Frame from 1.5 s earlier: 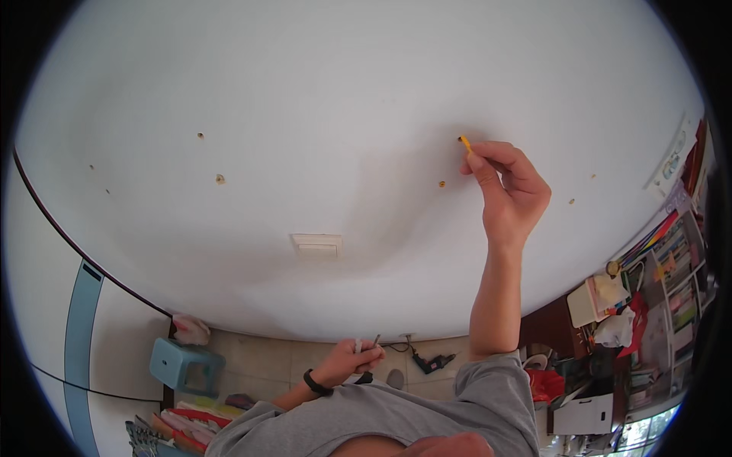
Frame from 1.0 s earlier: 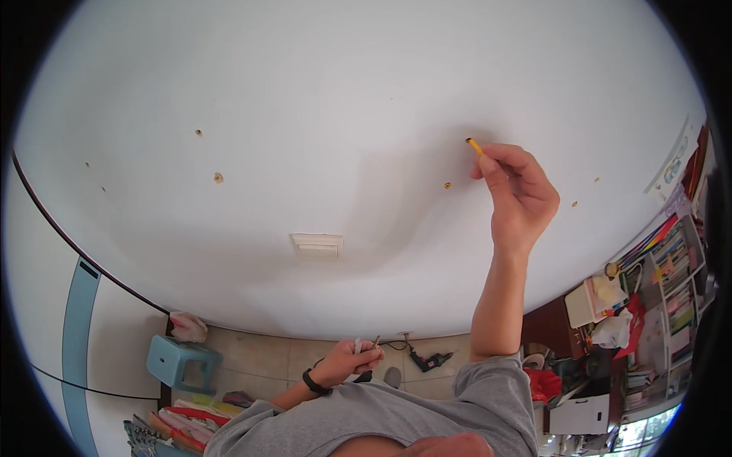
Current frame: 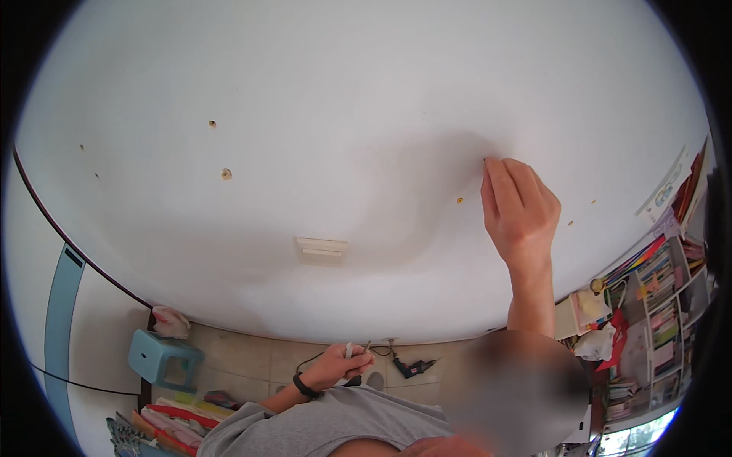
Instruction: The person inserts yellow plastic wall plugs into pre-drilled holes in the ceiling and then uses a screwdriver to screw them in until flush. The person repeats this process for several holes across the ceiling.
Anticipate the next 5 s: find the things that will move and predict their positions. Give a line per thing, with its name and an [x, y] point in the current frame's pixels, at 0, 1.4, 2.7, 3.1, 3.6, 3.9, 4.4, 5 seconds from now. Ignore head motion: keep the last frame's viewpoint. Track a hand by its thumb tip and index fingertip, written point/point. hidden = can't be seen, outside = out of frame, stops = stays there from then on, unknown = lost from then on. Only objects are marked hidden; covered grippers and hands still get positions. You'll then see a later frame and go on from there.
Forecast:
right hand: [499, 173]/[496, 164] [498, 175]/[499, 167] [501, 169]/[498, 165] [499, 170]/[497, 165] [512, 177]/[511, 170] [511, 178]/[507, 170] [504, 178]/[495, 170] [499, 173]/[503, 163]

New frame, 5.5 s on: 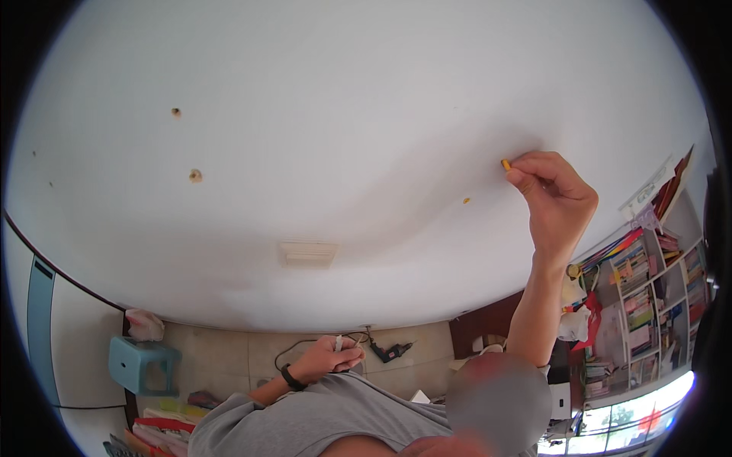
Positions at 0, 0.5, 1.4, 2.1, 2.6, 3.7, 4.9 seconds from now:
yellow plastic wall plug: [506, 165] [513, 170] [508, 168] [479, 123] stops
wooden stick and white plastic piece bunch: [345, 344] [345, 334] [356, 342] [343, 350] [347, 352] [346, 352] [402, 341]
left hand: [359, 352]/[359, 361] [358, 343]/[358, 353] [369, 352]/[368, 362] [359, 358]/[358, 367] [362, 358]/[361, 367] [360, 358]/[361, 366] [410, 349]/[408, 357]
right hand: [512, 170]/[519, 166] [519, 171]/[528, 171] [515, 165]/[526, 169] [516, 163]/[521, 161] [509, 162]/[517, 166] [466, 195]/[478, 208] [461, 317]/[464, 305]

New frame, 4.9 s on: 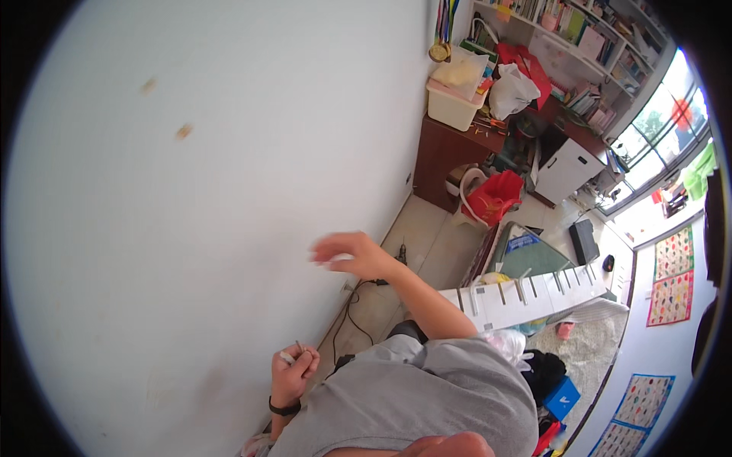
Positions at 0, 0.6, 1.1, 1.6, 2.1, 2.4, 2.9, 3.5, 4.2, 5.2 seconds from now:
black and orange screwdriver: hidden [494, 124] [465, 136] [317, 206] [64, 332] [65, 339] [75, 368] [64, 341] [124, 346] [189, 365]
wooden stick and white plastic piece bunch: [293, 354] [293, 237] [301, 228] [280, 326] [246, 401] [242, 407] [241, 410] [240, 414] [246, 417] [217, 408]
left hand: [309, 350]/[316, 358] [304, 233]/[307, 236] [316, 224]/[317, 226] [289, 325]/[295, 322] [252, 400]/[257, 396] [249, 407]/[255, 401] [248, 411]/[254, 406] [247, 413]/[252, 409] [253, 416]/[258, 412] [223, 402]/[231, 403]
right hand: [328, 265]/[317, 253] [495, 136]/[492, 127] [500, 143]/[502, 145] [315, 222]/[318, 192] [62, 326]/[50, 318] [61, 329]/[51, 326] [63, 346]/[55, 342] [59, 333]/[51, 327] [116, 338]/[113, 331] [185, 370]/[182, 366]

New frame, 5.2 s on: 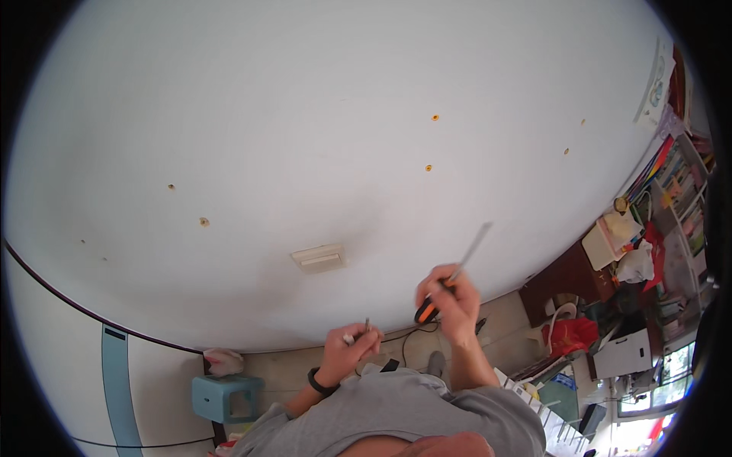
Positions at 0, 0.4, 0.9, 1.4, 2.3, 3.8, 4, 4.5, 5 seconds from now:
black and orange screwdriver: [446, 286] [443, 312] [511, 225] [442, 303] [431, 321] [493, 189] [483, 190] [481, 185] [461, 201]
wooden stick and white plastic piece bunch: [357, 335] [392, 316] [390, 333] [376, 323] [393, 332] [389, 334] stops
short wooden sliver: hidden [415, 312] [460, 205] [407, 319] hidden [443, 168] [434, 170] [436, 168] [429, 170]
left hand: [375, 334]/[380, 340] [408, 313]/[413, 317] [404, 329]/[413, 337] [380, 313]/[402, 315] [399, 326]/[416, 339] [398, 331]/[405, 349] [397, 331]/[404, 348] stops
right hand: [432, 286]/[431, 282] [420, 316]/[422, 313] [475, 206]/[474, 204] [419, 311]/[418, 308] [412, 335]/[406, 321] [462, 174]/[456, 173] [455, 174]/[449, 176] [458, 169]/[449, 170] [456, 182]/[438, 179]

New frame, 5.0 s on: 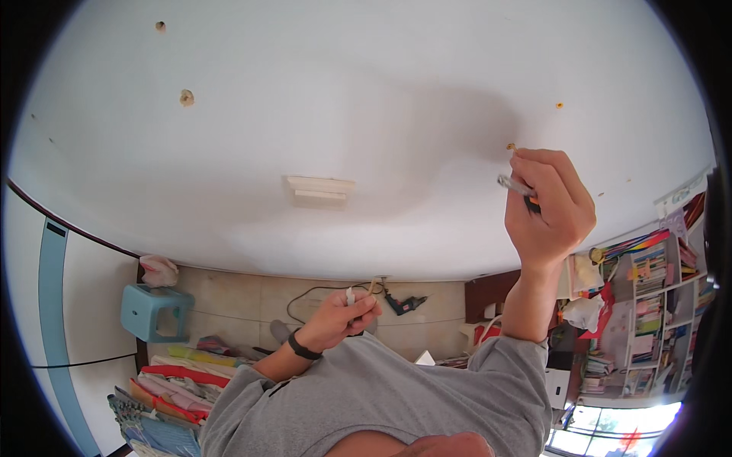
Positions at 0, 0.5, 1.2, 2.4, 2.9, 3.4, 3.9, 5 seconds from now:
black and orange screwdriver: [530, 199] [548, 183] [560, 198] [551, 251] [546, 244] [553, 246] [558, 228] [555, 202]
wooden stick and white plastic piece bunch: [359, 295] [369, 297] [371, 287] [306, 293] [302, 288] [299, 289] [297, 290] [306, 289]
left hand: [371, 299]/[377, 314] [381, 302]/[386, 317] [381, 293]/[386, 309] [318, 295]/[318, 312] [313, 290]/[310, 309] [309, 291]/[311, 308] [308, 292]/[308, 310] [316, 293]/[319, 309]
right hand: [526, 175]/[522, 165] [525, 163]/[523, 155] [520, 160]/[524, 153] [607, 314]/[550, 296] [597, 300]/[545, 283] [605, 302]/[552, 297] [614, 262]/[571, 263] [619, 242]/[577, 248]

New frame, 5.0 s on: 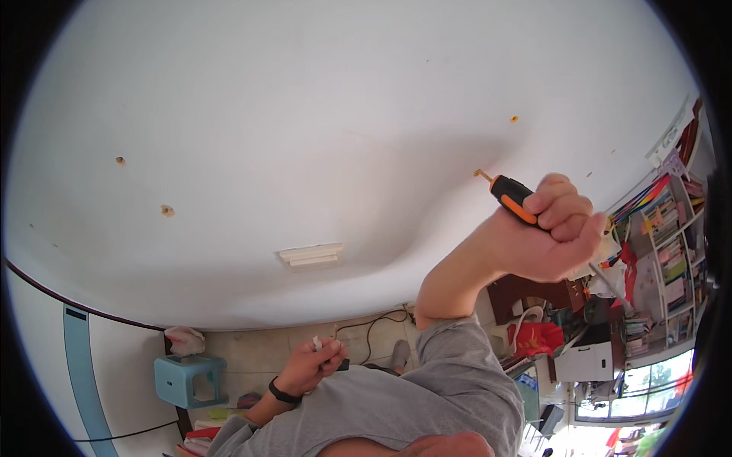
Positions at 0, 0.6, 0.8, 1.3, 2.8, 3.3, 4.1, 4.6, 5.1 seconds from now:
black and orange screwdriver: [534, 214] [531, 218] [554, 232] [533, 235] [540, 235] [518, 236] [457, 276] [475, 297] [495, 296]
wooden stick and white plastic piece bunch: [325, 340] [326, 341] [327, 343] [324, 342] [327, 339] [323, 338] [329, 341] [373, 344] [395, 335]
left hand: [335, 342]/[341, 356] [336, 343]/[343, 356] [337, 344]/[344, 356] [334, 343]/[340, 357] [335, 340]/[342, 355] [333, 340]/[342, 353] [339, 342]/[341, 358] [383, 343]/[388, 357] [402, 337]/[412, 341]
right hand: [610, 234]/[566, 254] [603, 228]/[560, 248] [610, 237]/[569, 254] [602, 265]/[552, 269] [603, 268]/[559, 271] [529, 198]/[520, 208] [439, 249]/[441, 248] [451, 281]/[455, 278] [473, 282]/[477, 281]

